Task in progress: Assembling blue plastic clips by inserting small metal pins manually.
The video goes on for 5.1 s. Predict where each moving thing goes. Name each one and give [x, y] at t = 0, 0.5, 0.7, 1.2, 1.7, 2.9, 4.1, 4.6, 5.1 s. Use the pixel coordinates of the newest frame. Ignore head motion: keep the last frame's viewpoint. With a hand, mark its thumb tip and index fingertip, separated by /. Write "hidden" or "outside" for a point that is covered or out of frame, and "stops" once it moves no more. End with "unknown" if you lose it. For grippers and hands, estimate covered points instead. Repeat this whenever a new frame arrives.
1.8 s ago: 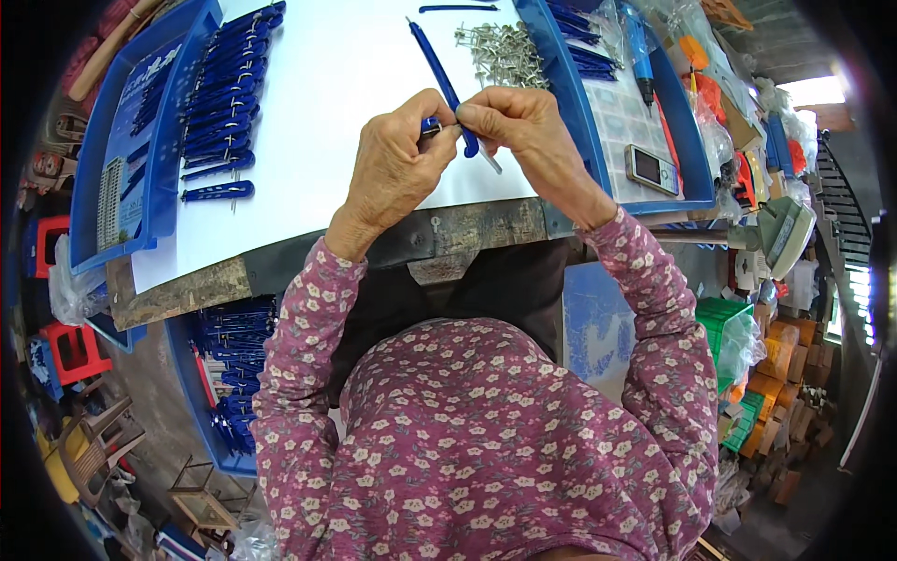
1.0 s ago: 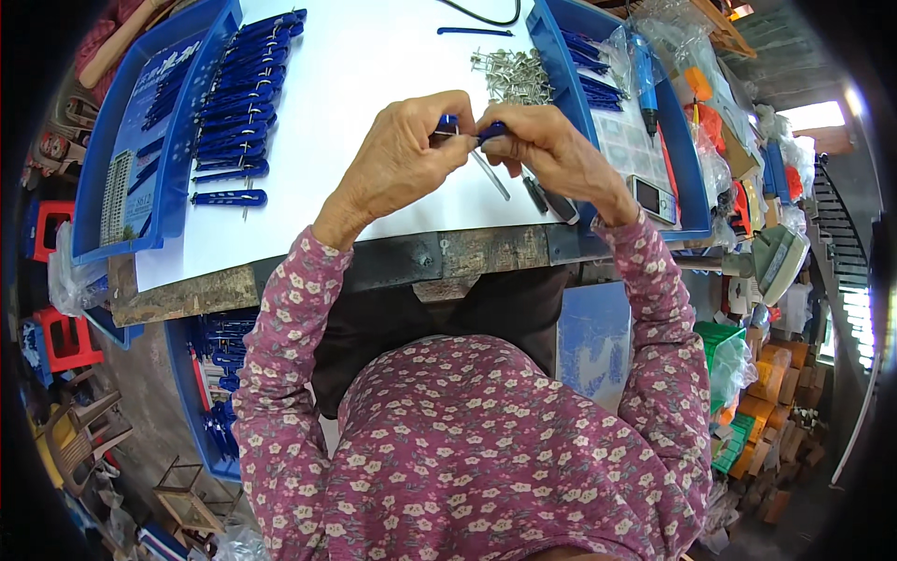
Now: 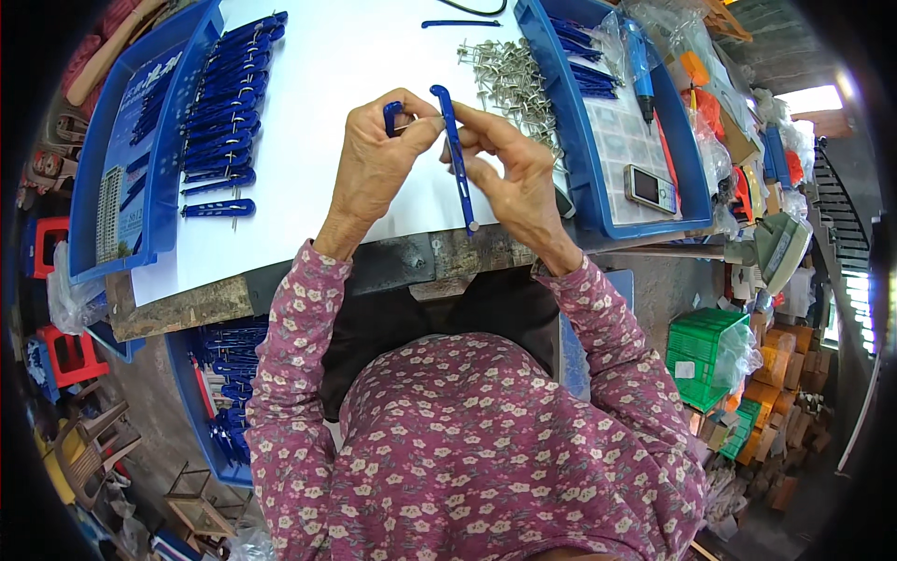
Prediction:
blue plastic two-arm clip with metal pin: [443, 143] [466, 124] [451, 119] [410, 124] [397, 103] [393, 153] [449, 182] [445, 191] [455, 211]
left hand: [439, 122]/[438, 129] [466, 147]/[454, 153] [461, 142]/[453, 142] [413, 114]/[411, 108] [403, 119]/[404, 111] [363, 141]/[378, 122] [467, 173]/[474, 141] [450, 178]/[467, 147] [456, 194]/[480, 161]
right hand: [457, 155]/[450, 109] [478, 116]/[474, 151] [466, 108]/[462, 138] [471, 86]/[412, 146] [492, 68]/[407, 88] [405, 171]/[408, 165] [480, 177]/[454, 168] [480, 178]/[454, 170] [484, 168]/[460, 168]

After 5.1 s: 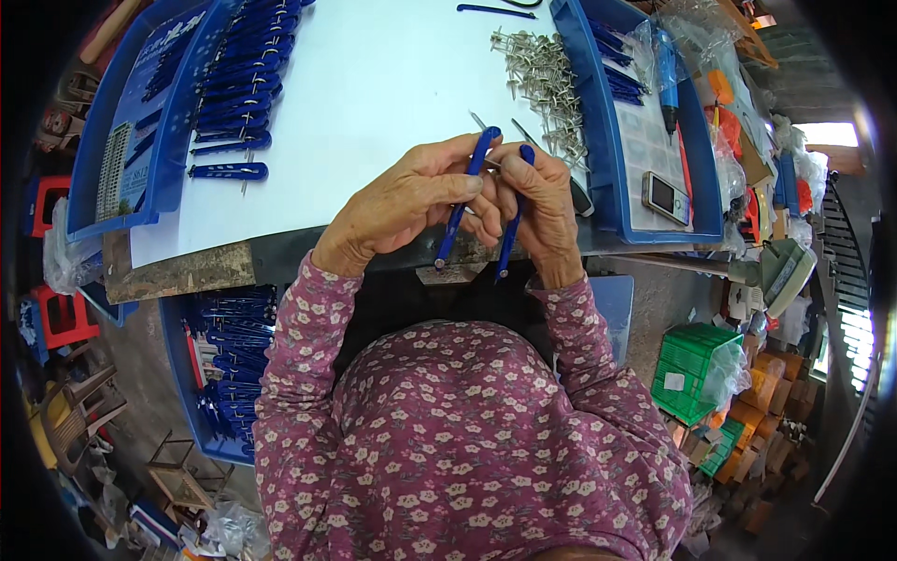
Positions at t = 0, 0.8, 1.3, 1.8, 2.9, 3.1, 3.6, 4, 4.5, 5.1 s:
blue plastic two-arm clip with metal pin: [481, 196] [527, 179] [451, 169] [400, 214] [362, 242] [362, 244] [353, 246] [269, 269] [265, 267] [301, 254]
left hand: [487, 179]/[510, 149] [480, 143]/[504, 106] [420, 186]/[428, 167] [399, 260]/[384, 240] [326, 265]/[324, 248] [318, 263]/[320, 251] [312, 265]/[315, 257] [237, 294]/[238, 279] [235, 287]/[237, 275] [263, 278]/[268, 264]
right hand: [514, 156]/[489, 154] [520, 174]/[515, 173] [481, 133]/[459, 125] [433, 193]/[417, 196] [405, 271]/[395, 207] [408, 271]/[397, 210] [404, 270]/[391, 210] [321, 286]/[296, 235] [313, 284]/[298, 239] [352, 274]/[336, 230]

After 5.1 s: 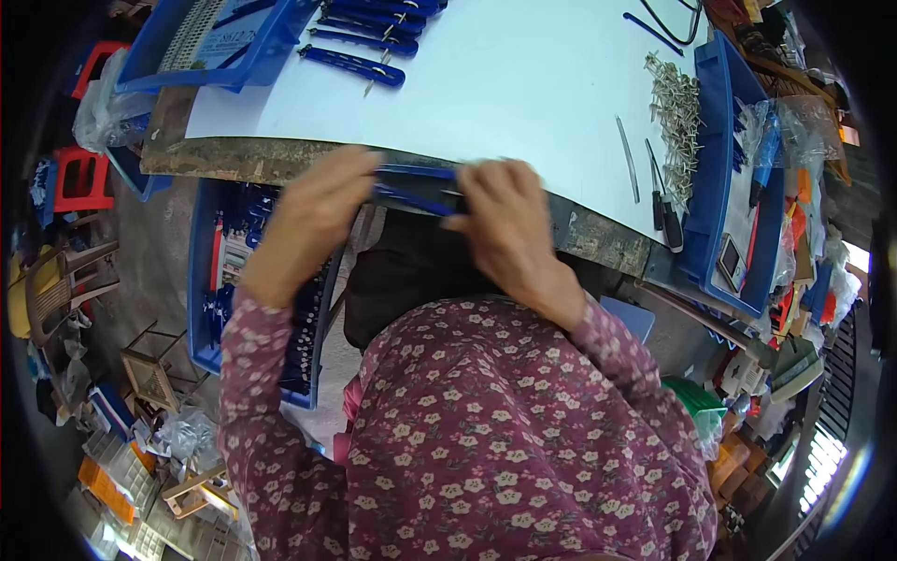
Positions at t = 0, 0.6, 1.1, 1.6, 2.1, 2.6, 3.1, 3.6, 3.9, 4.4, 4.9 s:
blue plastic two-arm clip with metal pin: [413, 184] [458, 194] [490, 207] [359, 187] [415, 184] [507, 208] [362, 180] [480, 196] [432, 179] [409, 171] [433, 213]
left hand: [359, 195]/[372, 180] [394, 195]/[408, 183] [431, 206]/[443, 197] [306, 203]/[317, 189] [351, 188]/[364, 176] [451, 205]/[473, 192] [313, 188]/[326, 172] [419, 181]/[445, 172] [378, 175]/[394, 163] [356, 171]/[374, 152] [417, 250]/[416, 220]
right hand: [457, 224]/[464, 174] [498, 228]/[504, 181] [524, 240]/[537, 198] [419, 214]/[419, 183] [471, 215]/[464, 191] [550, 239]/[554, 206] [422, 199]/[418, 171] [518, 224]/[523, 200] [475, 205]/[481, 187] [450, 193]/[460, 178] [471, 183]/[463, 156]

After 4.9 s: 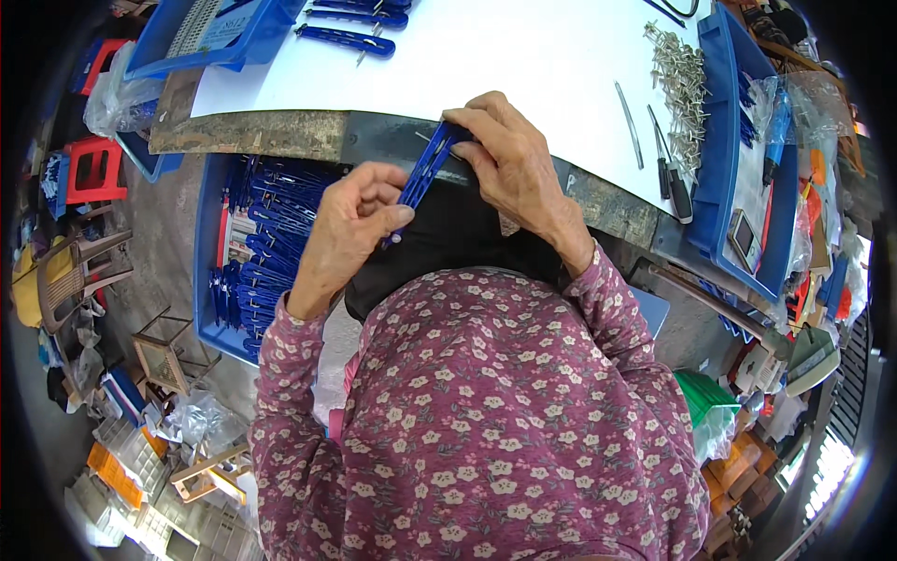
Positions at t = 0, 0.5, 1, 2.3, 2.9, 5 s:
blue plastic two-arm clip with metal pin: [423, 174] [527, 134] [577, 143] [601, 159] [595, 159] [585, 117]
left hand: [408, 212]/[408, 183] [521, 185]/[516, 152] [567, 182]/[566, 154] [591, 194]/[592, 172] [583, 195]/[585, 172] [537, 138]/[542, 121]
right hand: [462, 145]/[452, 117] [559, 114]/[552, 74] [581, 126]/[582, 109] [620, 126]/[627, 89] [607, 132]/[626, 92] [643, 116]/[602, 84]

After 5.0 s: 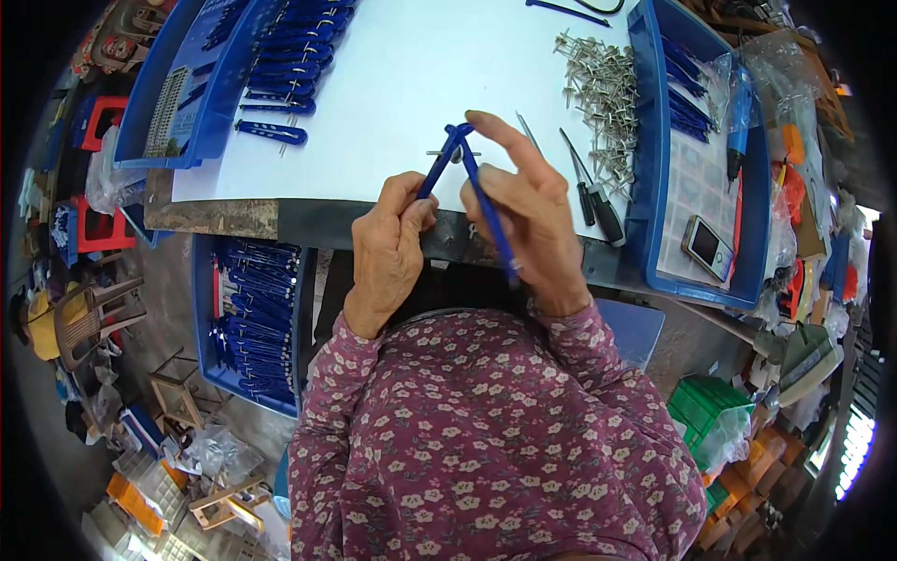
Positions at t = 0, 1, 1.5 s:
blue plastic two-arm clip with metal pin: [458, 171] [426, 174] [448, 164]
left hand: [422, 200]/[425, 183] [395, 218]/[407, 199] [430, 204]/[430, 199]
right hand: [498, 160]/[474, 131] [433, 209]/[426, 188] [448, 175]/[441, 193]

